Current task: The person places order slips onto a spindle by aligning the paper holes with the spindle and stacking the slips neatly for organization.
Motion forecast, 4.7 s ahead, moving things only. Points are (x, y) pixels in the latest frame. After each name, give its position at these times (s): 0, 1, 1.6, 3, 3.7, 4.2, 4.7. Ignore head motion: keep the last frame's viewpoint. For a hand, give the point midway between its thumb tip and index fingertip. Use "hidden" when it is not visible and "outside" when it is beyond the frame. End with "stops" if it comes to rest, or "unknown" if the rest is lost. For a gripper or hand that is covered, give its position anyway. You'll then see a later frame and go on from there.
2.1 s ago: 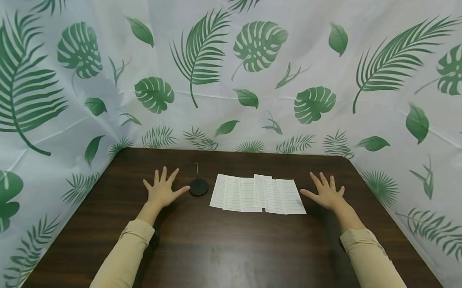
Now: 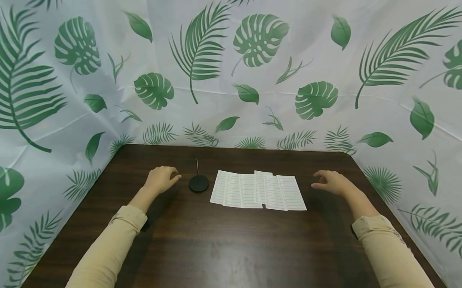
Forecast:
white order slip: (291, 193) (291, 193) (291, 193) (290, 192) (292, 192) (297, 186) (303, 183)
left hand: (187, 175) (199, 179) (206, 179) (207, 184) stops
right hand: (319, 181) (299, 183) (299, 184) (299, 191) (300, 191) (305, 186) (315, 175)

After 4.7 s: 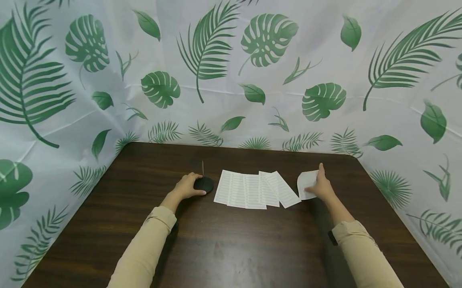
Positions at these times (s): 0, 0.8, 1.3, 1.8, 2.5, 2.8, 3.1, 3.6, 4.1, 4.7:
white order slip: (308, 185) (306, 184) (307, 180) (307, 174) (293, 164) (283, 165) (274, 165) (262, 168) (244, 174) (232, 176)
left hand: (212, 183) (212, 184) (212, 184) (212, 184) (212, 184) (212, 182) (210, 181) (211, 185) (229, 174) (228, 166)
right hand: (321, 177) (321, 191) (322, 188) (321, 181) (309, 171) (299, 172) (290, 171) (277, 174) (261, 180) (251, 184)

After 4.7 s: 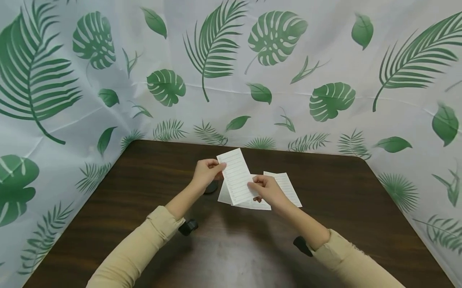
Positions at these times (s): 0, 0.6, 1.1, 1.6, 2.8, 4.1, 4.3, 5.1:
white order slip: (237, 176) (226, 170) (219, 170) (218, 172) (215, 173) (215, 180) (215, 184) (214, 193)
left hand: (233, 166) (223, 156) (215, 156) (215, 157) (213, 157) (213, 166) (213, 168) (212, 177)
right hand: (256, 185) (244, 181) (237, 180) (235, 182) (232, 184) (232, 192) (233, 195) (234, 205)

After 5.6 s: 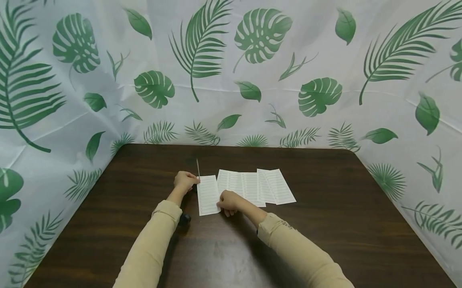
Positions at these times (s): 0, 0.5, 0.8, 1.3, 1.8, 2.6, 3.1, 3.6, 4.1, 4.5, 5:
right hand: (228, 207) (228, 206) (229, 203) (238, 194) (269, 181) (287, 182) (286, 186) (289, 186) (288, 185) (287, 185) (293, 180)

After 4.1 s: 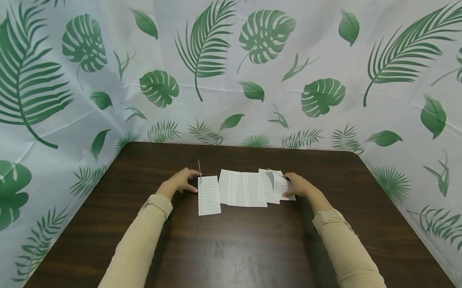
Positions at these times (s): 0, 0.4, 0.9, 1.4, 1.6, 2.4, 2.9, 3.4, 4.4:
white order slip: (282, 185) (281, 185) (284, 185) (286, 181) (286, 178) (282, 173) (274, 170) (265, 174) (239, 191)
left hand: (207, 182) (207, 182) (207, 182) (207, 182) (207, 182) (207, 183) (203, 180) (209, 183) (234, 176)
right hand: (290, 185) (289, 185) (295, 181) (304, 178) (303, 180) (295, 187) (288, 184) (280, 187) (255, 203)

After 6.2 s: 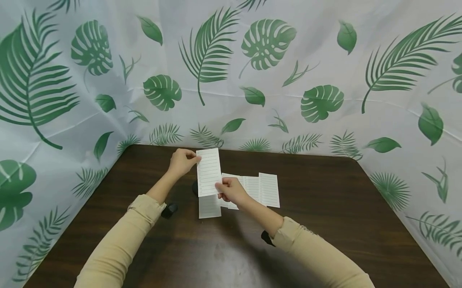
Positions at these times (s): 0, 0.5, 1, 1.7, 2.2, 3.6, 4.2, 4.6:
white order slip: (209, 172) (209, 175) (209, 175) (208, 176) (208, 188) (208, 197) stops
left hand: (208, 158) (207, 160) (207, 159) (207, 161) (208, 173) (207, 180) stops
right hand: (224, 187) (223, 190) (224, 190) (222, 193) (224, 202) (223, 215) (230, 213) (238, 200)

